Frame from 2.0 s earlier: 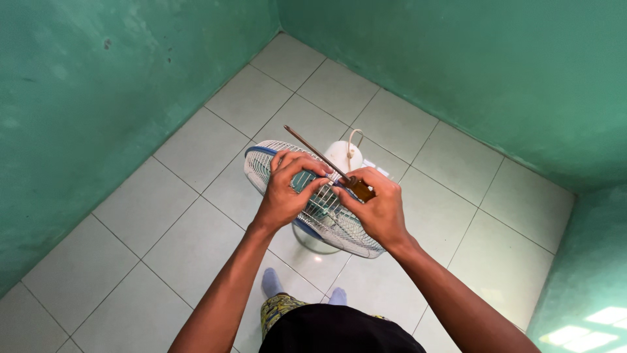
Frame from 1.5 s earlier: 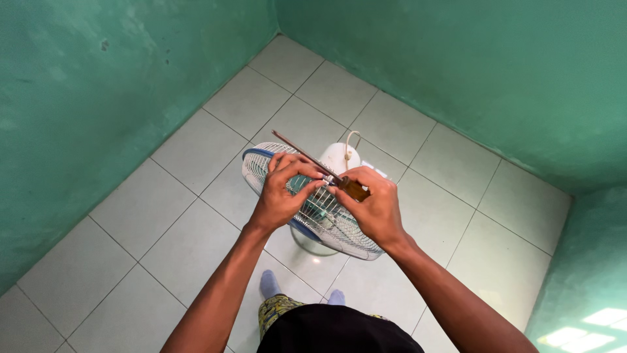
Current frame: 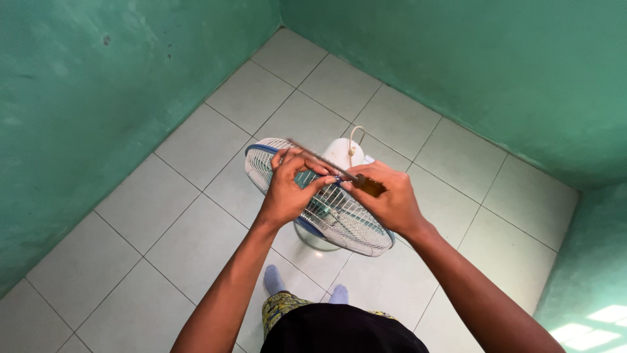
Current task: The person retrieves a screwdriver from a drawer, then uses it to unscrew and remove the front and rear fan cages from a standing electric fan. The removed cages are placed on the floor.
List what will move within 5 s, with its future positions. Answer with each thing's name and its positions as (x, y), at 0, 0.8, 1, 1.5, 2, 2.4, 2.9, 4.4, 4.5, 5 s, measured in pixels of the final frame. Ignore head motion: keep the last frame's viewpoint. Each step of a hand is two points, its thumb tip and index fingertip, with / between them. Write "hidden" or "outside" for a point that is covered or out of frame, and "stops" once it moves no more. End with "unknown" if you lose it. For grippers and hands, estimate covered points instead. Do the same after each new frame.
screwdriver with amber handle: (340, 171) (390, 214) (390, 215) (392, 217) (394, 208) stops
right hand: (346, 187)/(349, 177) (411, 232)/(396, 221) (408, 233)/(395, 221) (413, 217)/(391, 227) (420, 208)/(407, 226) (415, 221)/(412, 227) (411, 228)/(419, 215) (413, 228)/(417, 219) (409, 231)/(417, 214) (408, 232)/(420, 211)

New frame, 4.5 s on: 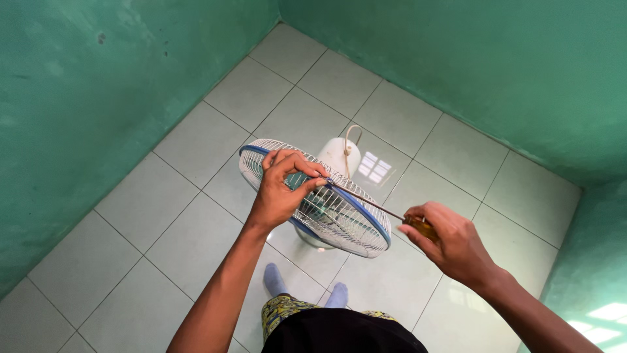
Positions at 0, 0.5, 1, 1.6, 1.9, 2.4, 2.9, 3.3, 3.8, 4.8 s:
screwdriver with amber handle: (389, 213) (390, 212) (390, 211) (389, 213) (398, 203) (410, 202) (417, 197) (401, 248) (366, 225) (371, 209)
left hand: (325, 183)/(317, 179) (327, 182)/(319, 177) (328, 182)/(319, 177) (328, 181)/(321, 177) (329, 182)/(321, 178) (327, 182)/(320, 178) (326, 177)/(316, 174) (335, 144)/(328, 137) (338, 124)/(332, 114) (341, 126)/(334, 117)
right hand: (400, 231)/(408, 214) (400, 233)/(411, 212) (401, 232)/(407, 213) (400, 234)/(404, 220) (404, 228)/(412, 218) (382, 230)/(382, 224) (383, 210)/(381, 211) (394, 230)/(385, 230) (361, 206)/(364, 199) (364, 194)/(360, 196)

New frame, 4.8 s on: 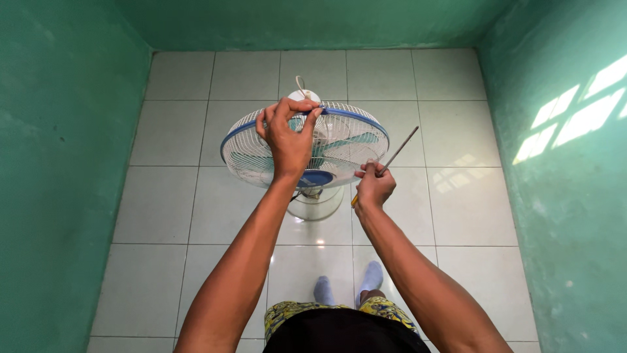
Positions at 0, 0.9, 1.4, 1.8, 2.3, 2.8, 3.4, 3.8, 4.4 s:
white front fan cage with blue badge: (306, 151) (306, 151) (312, 157) (298, 160) (300, 159) (296, 160) (291, 161) stops
left hand: (320, 112)/(310, 109) (326, 115)/(317, 110) (226, 178)/(210, 180) (251, 181)/(252, 180) stops

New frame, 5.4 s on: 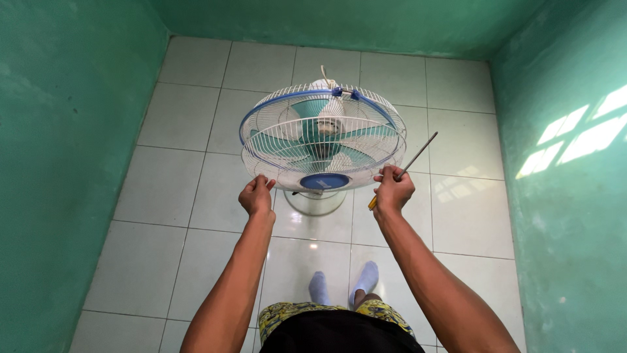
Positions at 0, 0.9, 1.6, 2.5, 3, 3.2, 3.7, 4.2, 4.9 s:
screwdriver with amber handle: (403, 172) (397, 170) (306, 246) outside outside outside outside outside outside
white front fan cage with blue badge: (323, 157) (314, 164) (222, 318) outside outside outside outside outside outside
left hand: (261, 177)/(265, 179) (252, 193)/(256, 194) outside outside outside outside outside outside outside
right hand: (387, 166)/(386, 169) (380, 166)/(380, 168) (287, 257)/(290, 259) outside outside outside outside outside outside

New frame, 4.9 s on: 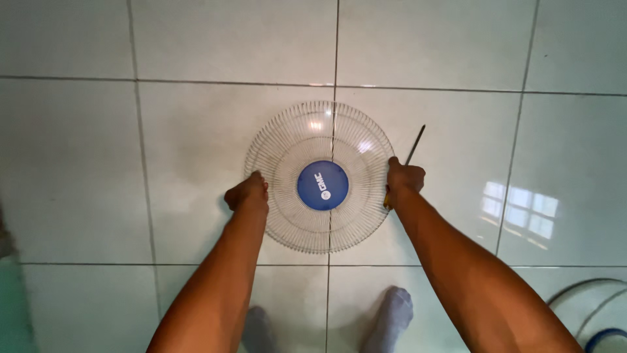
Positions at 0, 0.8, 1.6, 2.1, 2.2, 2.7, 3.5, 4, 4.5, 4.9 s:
screwdriver with amber handle: (405, 168) outside hidden hidden hidden hidden hidden hidden hidden hidden
right hand: (390, 160)/(391, 176) outside unknown

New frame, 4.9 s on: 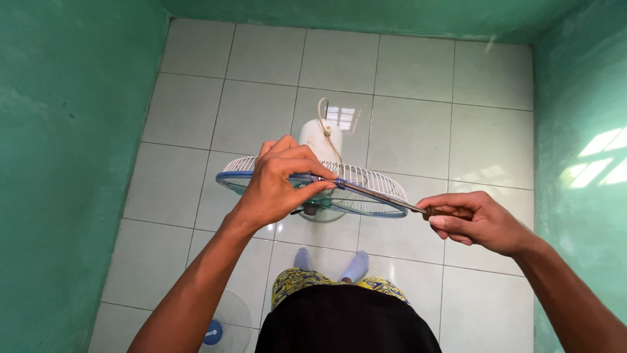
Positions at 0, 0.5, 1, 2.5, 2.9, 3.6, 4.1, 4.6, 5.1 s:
screwdriver with amber handle: (409, 206) (410, 200) (430, 193) (366, 147) (368, 146) (366, 145) (366, 145) (357, 146) (318, 175)
blue fan cage retaining ring: (312, 194) (310, 194) (308, 195) (309, 187) (311, 188) (317, 189) (315, 188) (310, 182) (283, 255)
left hand: (332, 189)/(332, 179) (333, 191)/(331, 179) (333, 188)/(331, 178) (333, 176)/(338, 158) (335, 176)/(332, 155) (335, 175)/(336, 157) (334, 175)/(335, 160) (320, 177)/(321, 160) (298, 217)/(290, 203)
right hand: (434, 220)/(415, 209) (426, 211)/(427, 208) (436, 211)/(447, 210) (360, 179)/(370, 165) (361, 178)/(370, 166) (361, 176)/(372, 164) (363, 175)/(372, 162) (356, 176)/(363, 161) (327, 206)/(327, 185)

